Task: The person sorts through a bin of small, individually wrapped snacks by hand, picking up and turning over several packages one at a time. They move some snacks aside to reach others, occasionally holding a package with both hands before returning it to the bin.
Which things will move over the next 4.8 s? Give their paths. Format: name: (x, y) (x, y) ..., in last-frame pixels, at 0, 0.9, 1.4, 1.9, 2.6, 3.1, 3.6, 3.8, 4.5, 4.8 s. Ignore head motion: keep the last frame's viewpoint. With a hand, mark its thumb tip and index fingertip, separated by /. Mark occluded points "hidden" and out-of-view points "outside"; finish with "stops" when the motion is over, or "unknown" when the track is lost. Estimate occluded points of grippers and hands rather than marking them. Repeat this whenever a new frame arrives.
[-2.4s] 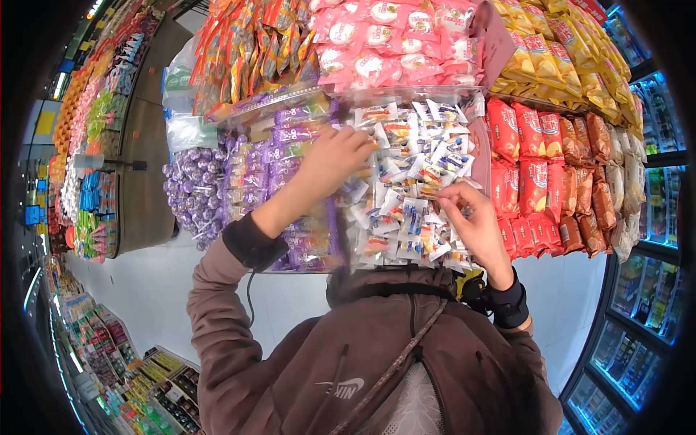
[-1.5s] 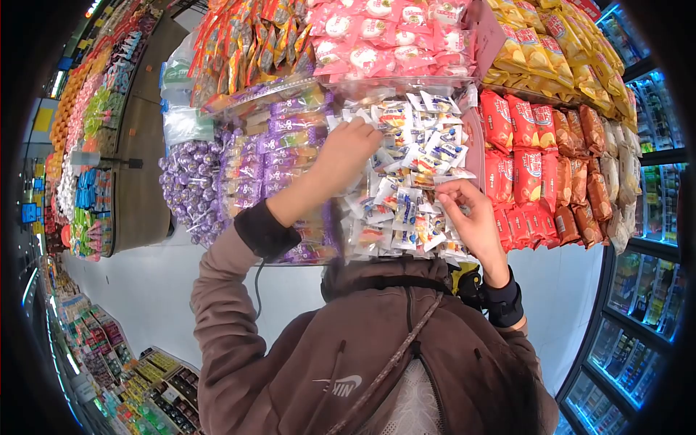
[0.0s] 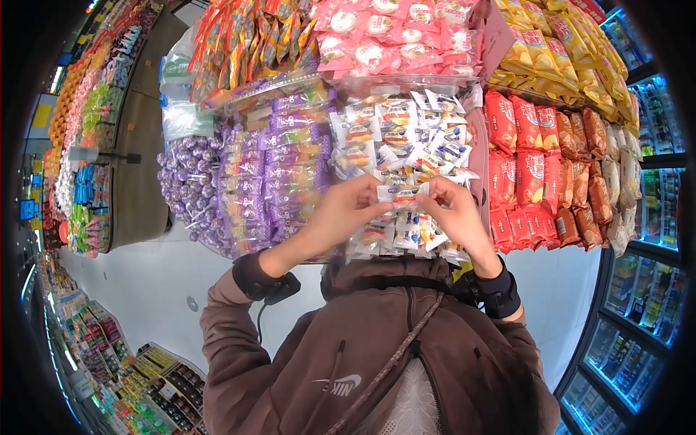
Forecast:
white snack packet with red and yellow print: (402, 197) (390, 202) (383, 203) (386, 214) (395, 136) (403, 137) (399, 138) (399, 138) (399, 138) hidden
left hand: (388, 206)/(387, 195) (387, 223)/(393, 183) (378, 221)/(387, 184) (378, 190)/(393, 209) (383, 146)/(384, 134) (401, 134)/(401, 125) (357, 129)/(359, 122) (358, 152)/(360, 141) (375, 121)/(371, 112) (442, 107)/(445, 98)
right hand: (419, 199)/(428, 204) (415, 204)/(415, 209) (410, 212)/(409, 205) (410, 207)/(416, 205) (438, 186)/(436, 178) (442, 193)/(438, 186) (440, 194)/(436, 187) stops

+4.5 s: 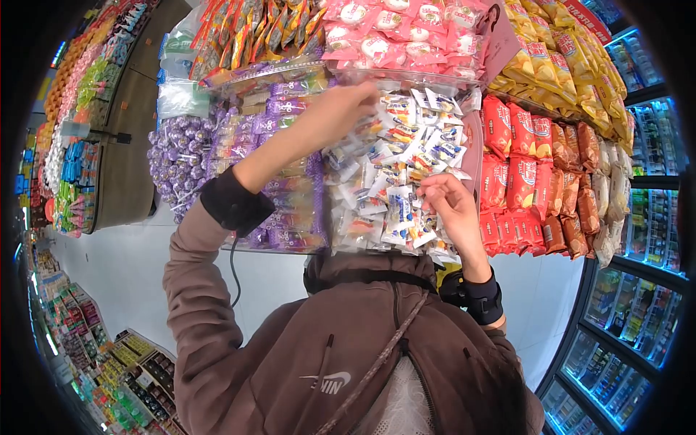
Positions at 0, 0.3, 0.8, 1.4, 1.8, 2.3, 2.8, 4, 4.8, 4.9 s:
white snack packet with yellow and red print: hidden hidden hidden hidden (426, 156) (386, 199) (372, 198) (418, 138) (408, 142) (405, 142)
left hand: (375, 113)/(372, 104) (442, 105)/(446, 98) (445, 111)/(460, 104) (419, 160)/(423, 147) (414, 162)/(409, 150) (356, 202)/(355, 194) (346, 193)/(345, 187) (364, 161)/(365, 144) (371, 175)/(371, 167) (371, 179)/(370, 172)
right hand: (428, 190)/(424, 184) (431, 192)/(427, 185) (437, 192)/(433, 186) (457, 195)/(454, 186) (453, 195)/(453, 186) (393, 205)/(394, 207) (383, 198)/(384, 200) (426, 144)/(431, 133) (423, 142)/(426, 134) (422, 143)/(426, 135)

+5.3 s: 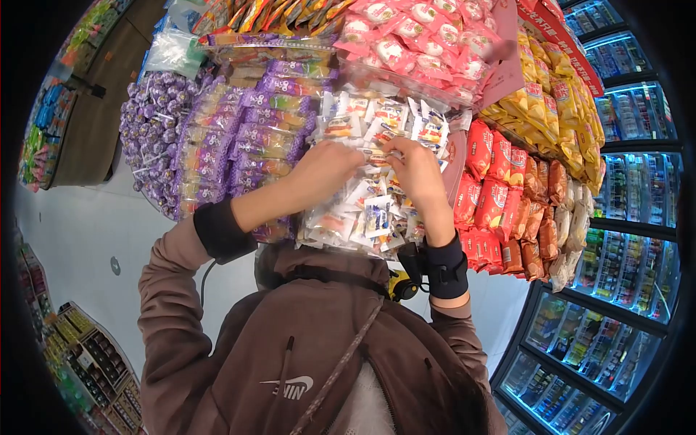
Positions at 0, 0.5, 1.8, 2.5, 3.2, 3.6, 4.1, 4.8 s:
left hand: (354, 173)/(356, 165) (373, 150)/(381, 140) (372, 156)/(379, 149) (370, 159)/(372, 151) (365, 160)/(366, 152) (361, 161)/(362, 155) (369, 153)/(366, 145) (311, 149)/(323, 144)
right hand: (395, 155)/(395, 146) (410, 150)/(404, 146) (413, 153)/(418, 143) (414, 145)/(418, 137) (401, 141)/(399, 139) (385, 147)/(384, 145) (410, 154)/(415, 142) (417, 190)/(413, 184)

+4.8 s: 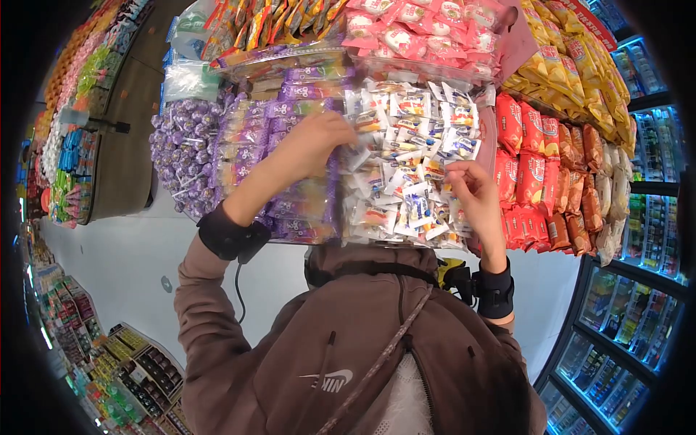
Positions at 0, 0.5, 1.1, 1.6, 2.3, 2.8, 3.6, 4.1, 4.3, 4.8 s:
white snack packet with blue print: hidden (372, 131) (387, 171) (388, 178) (371, 121) hidden hidden hidden hidden hidden
left hand: (341, 148)/(352, 141) (353, 145)/(365, 135) (369, 165)/(381, 171) (367, 178)/(376, 176) (357, 125)/(357, 113) (362, 143)/(359, 136) (356, 153)/(356, 148) stops
right hand: (452, 174)/(448, 168) (446, 175)/(443, 169) (410, 179)/(413, 184) (410, 186)/(414, 187) (444, 185)/(442, 180) (440, 182)/(437, 178) (381, 133)/(374, 127) (378, 133)/(370, 126) (374, 129)/(369, 123) (380, 120)/(377, 115)

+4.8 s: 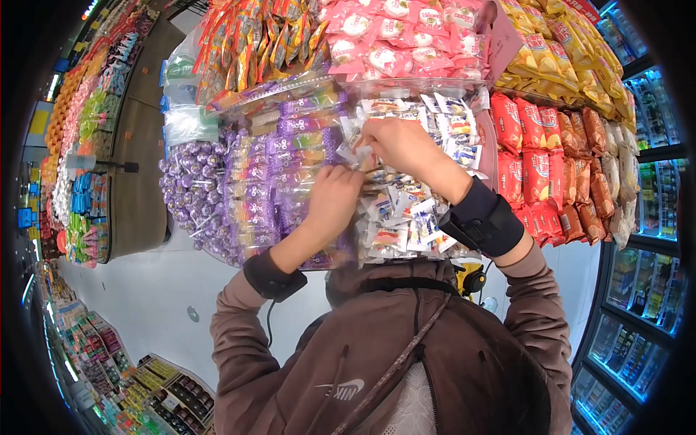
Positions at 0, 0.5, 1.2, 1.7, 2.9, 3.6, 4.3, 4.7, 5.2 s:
left hand: (358, 184)/(360, 179) (347, 141)/(342, 138) (362, 137)/(357, 126) (367, 158)/(363, 154) (392, 173)/(392, 160) (434, 208)/(432, 200) (430, 214)/(430, 214) (435, 204)/(431, 205) (451, 211)/(449, 192)
right hand: (378, 143)/(374, 138) (420, 131)/(422, 126) (456, 153)/(459, 148) (461, 158)/(464, 153) (473, 187)/(474, 183) (472, 216)/(471, 202) (469, 222)/(470, 218) (465, 224)/(467, 217) (469, 213)/(473, 208)

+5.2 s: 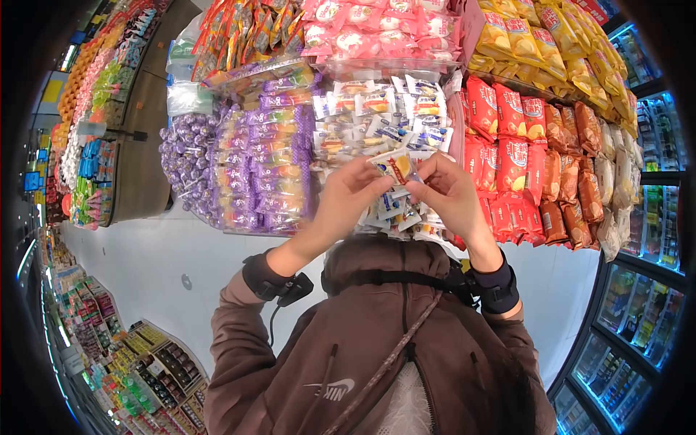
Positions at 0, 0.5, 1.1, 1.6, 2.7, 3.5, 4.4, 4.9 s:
white snack packet with orange and red print: (396, 169) (331, 112) (342, 109) hidden hidden hidden hidden hidden
left hand: (389, 181)/(391, 163) (319, 111)/(318, 99) (337, 110)/(337, 105) (338, 117)/(340, 110) (367, 113)/(369, 106) (380, 115)/(381, 105) (406, 139)/(416, 132) (414, 148)/(423, 144)
right hand: (411, 185)/(417, 182) (437, 179)/(436, 172) (434, 173)/(431, 167) (434, 173)/(430, 168) (440, 177)/(436, 172) (447, 174)/(440, 170) (471, 174)/(467, 170) (466, 172)/(462, 169)

